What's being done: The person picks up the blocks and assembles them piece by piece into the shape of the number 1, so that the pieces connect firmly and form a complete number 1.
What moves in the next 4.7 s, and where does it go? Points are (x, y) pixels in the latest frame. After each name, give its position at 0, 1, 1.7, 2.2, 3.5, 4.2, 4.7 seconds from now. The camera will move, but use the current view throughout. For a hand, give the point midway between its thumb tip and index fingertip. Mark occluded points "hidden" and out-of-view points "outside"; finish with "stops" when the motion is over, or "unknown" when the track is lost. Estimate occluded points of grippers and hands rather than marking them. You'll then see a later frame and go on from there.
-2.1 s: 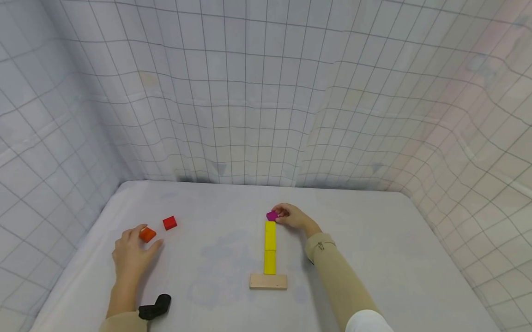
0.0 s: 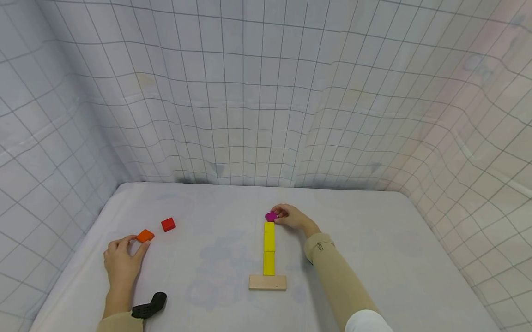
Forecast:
orange cube block: (145, 236) (146, 232) (171, 224) (202, 218) (249, 217) (255, 219) (257, 220)
left hand: (133, 242) (136, 236) (161, 227) (192, 222) (239, 219) (246, 220) (247, 222)

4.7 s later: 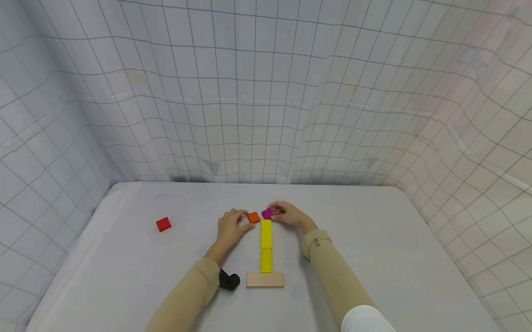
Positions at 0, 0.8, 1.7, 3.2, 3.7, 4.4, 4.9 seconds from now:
left hand: (243, 219) (245, 218) (247, 218) (234, 212) (210, 211) (168, 214) (152, 220)

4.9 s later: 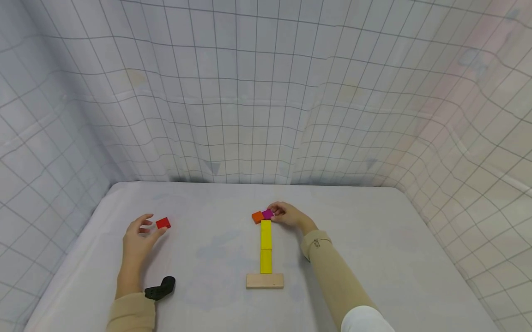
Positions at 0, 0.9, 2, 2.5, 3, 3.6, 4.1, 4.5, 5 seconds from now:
red cube block: (163, 223) (163, 223) (163, 223) (163, 222) (170, 215) (203, 214) (224, 215) (237, 217) (246, 220)
left hand: (152, 220) (152, 225) (152, 225) (152, 224) (161, 217) (193, 215) (215, 217) (227, 218) (238, 221)

